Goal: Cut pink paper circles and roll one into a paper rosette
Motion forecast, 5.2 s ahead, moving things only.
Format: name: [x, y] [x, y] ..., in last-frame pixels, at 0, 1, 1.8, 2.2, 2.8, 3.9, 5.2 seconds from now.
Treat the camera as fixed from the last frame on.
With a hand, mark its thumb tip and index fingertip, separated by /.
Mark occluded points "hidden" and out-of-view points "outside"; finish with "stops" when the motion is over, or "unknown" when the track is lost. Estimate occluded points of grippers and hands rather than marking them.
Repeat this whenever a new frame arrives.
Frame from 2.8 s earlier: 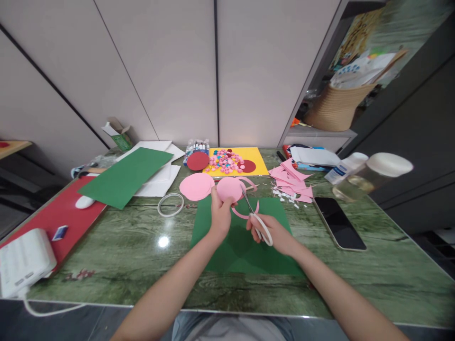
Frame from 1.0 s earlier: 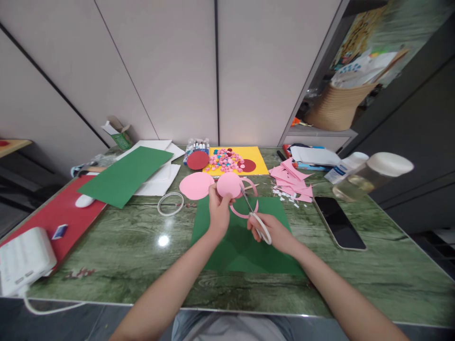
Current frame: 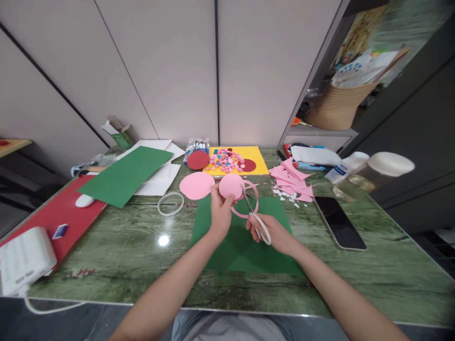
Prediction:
left hand: [233, 195]/[227, 187] [232, 197]/[227, 187] [234, 192]/[224, 186] [238, 193]/[226, 184] [234, 192]/[227, 183] [230, 188]/[224, 175] [231, 190]/[227, 176]

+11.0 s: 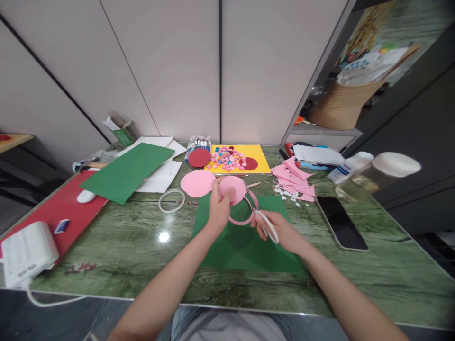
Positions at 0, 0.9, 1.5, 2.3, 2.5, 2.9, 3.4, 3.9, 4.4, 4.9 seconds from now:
white-handled scissors: [259, 212] [259, 213] [258, 212] [258, 212] [258, 212] [258, 212] [269, 201] [290, 187] [287, 190] [283, 189]
right hand: [255, 216]/[254, 229] [255, 216]/[254, 229] [255, 217]/[255, 230] [255, 216]/[255, 229] [255, 216]/[255, 229] [255, 216]/[256, 230] [269, 201]/[263, 215] [294, 185]/[279, 191] [288, 187]/[277, 196] [282, 190]/[272, 197]

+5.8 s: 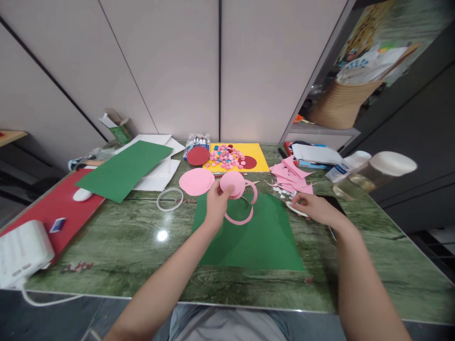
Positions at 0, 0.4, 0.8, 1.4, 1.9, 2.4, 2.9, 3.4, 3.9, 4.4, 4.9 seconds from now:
pink paper circle with spiral strip: [232, 185] [232, 185] [223, 180] [233, 186] [233, 189] [232, 188] [231, 187] stops
white-handled scissors: [287, 201] [276, 190] [257, 207] [258, 206] [259, 207] [258, 206] stops
left hand: [232, 186]/[231, 183] [232, 186]/[230, 182] [225, 182]/[221, 178] [236, 188]/[230, 181] stops
right hand: [292, 203]/[296, 206] [278, 197]/[273, 199] [261, 214]/[256, 217] [259, 212]/[257, 216] [260, 213]/[260, 215] [258, 211]/[259, 215] stops

